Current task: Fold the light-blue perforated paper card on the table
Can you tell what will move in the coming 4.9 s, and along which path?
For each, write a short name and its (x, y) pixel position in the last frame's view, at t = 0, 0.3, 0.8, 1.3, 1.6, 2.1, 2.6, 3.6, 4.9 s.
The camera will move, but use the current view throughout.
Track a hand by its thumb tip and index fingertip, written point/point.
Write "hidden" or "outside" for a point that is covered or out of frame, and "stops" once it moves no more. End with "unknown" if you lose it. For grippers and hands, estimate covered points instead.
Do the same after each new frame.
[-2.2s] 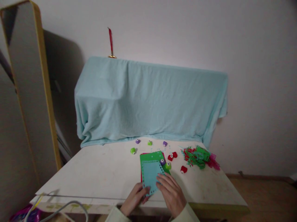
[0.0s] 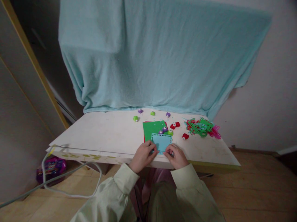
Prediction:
left hand: (158, 151)/(157, 152) (158, 152)/(158, 152) (154, 157)/(160, 156) (147, 157)/(156, 154) (146, 157)/(156, 153) (145, 158)/(156, 153) (143, 159)/(155, 153) (152, 160)/(160, 156) (163, 168)/(172, 156)
right hand: (166, 152)/(167, 154) (166, 152)/(167, 154) (166, 153)/(167, 154) (166, 152)/(166, 151) (160, 161)/(155, 158) (161, 162)/(157, 154) (173, 159)/(168, 157) (173, 153)/(172, 155) (171, 154)/(172, 156)

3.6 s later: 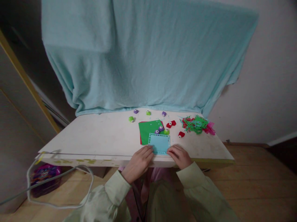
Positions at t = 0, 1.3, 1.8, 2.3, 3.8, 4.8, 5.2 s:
left hand: (149, 160)/(157, 156) (160, 167)/(169, 155) (160, 167)/(169, 156) (158, 167)/(167, 157) (143, 165)/(150, 156) (148, 147)/(152, 140) (148, 151)/(151, 143)
right hand: (169, 152)/(168, 154) (168, 153)/(169, 155) (174, 162)/(169, 155) (175, 164)/(169, 156) (173, 164)/(165, 156) (154, 154)/(153, 148) (148, 155)/(148, 154)

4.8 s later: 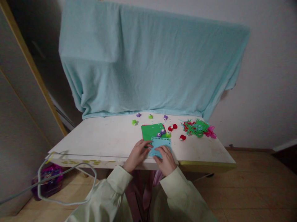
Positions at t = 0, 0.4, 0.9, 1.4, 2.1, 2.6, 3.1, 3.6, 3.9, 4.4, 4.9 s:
left hand: (151, 149)/(154, 142) (150, 153)/(154, 145) (149, 153)/(154, 146) (151, 154)/(154, 147) (151, 154)/(154, 146) (150, 155)/(154, 147) (151, 157)/(154, 147) (152, 156)/(155, 147) (153, 156)/(157, 150) (153, 155)/(158, 150) (156, 155)/(157, 150)
right hand: (156, 156)/(155, 150) (151, 157)/(151, 156) (151, 157)/(150, 157) (153, 156)/(152, 156) (153, 157)/(152, 157) (156, 157)/(153, 159) (157, 157)/(155, 158) (162, 159)/(160, 160) (162, 158)/(159, 149) (159, 157)/(158, 157) (157, 157)/(157, 158)

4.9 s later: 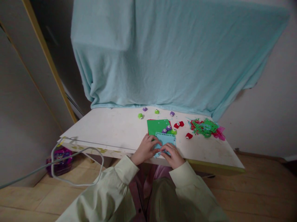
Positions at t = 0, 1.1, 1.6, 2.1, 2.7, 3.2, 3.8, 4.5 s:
light-blue perforated paper strip: (160, 154) (167, 155) (171, 154) (170, 154) (179, 154) (208, 127) stops
left hand: (161, 150)/(162, 145) (164, 149)/(162, 145) (165, 151)/(162, 145) (164, 150)/(162, 144) (164, 150)/(162, 145) (165, 151)/(162, 145) (170, 152)/(175, 148) (168, 152)/(175, 151)
right hand: (162, 153)/(161, 153) (168, 155)/(166, 156) (173, 155)/(169, 152) (172, 155)/(171, 155) (186, 155)/(184, 156) (214, 129)/(213, 129) (175, 156)/(175, 151) (174, 155)/(174, 155)

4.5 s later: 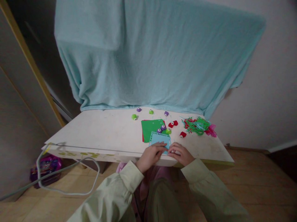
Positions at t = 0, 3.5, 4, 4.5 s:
light-blue perforated paper card: (160, 142) (156, 149) (166, 148) (161, 144)
left hand: (163, 152)/(170, 150) (155, 163)/(161, 159) (150, 158)/(157, 150) (152, 150)/(157, 145)

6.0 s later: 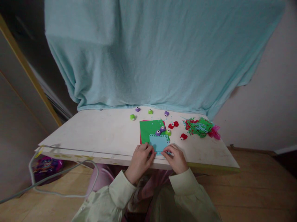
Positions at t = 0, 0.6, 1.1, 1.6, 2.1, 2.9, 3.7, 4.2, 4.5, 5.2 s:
left hand: (156, 153)/(155, 154) (155, 157)/(161, 154) (146, 164)/(154, 157) (145, 163)/(154, 157) (143, 161)/(153, 156) (157, 165)/(161, 157) (150, 165)/(156, 156) (145, 166)/(151, 156) (144, 166)/(147, 161) (151, 151)/(155, 150)
right hand: (164, 152)/(165, 154) (164, 153)/(165, 154) (164, 152)/(165, 154) (157, 164)/(153, 157) (173, 163)/(168, 156) (174, 163)/(169, 156) (163, 164)/(158, 158) (174, 165)/(167, 158) (175, 165)/(169, 158) (174, 159)/(169, 152)

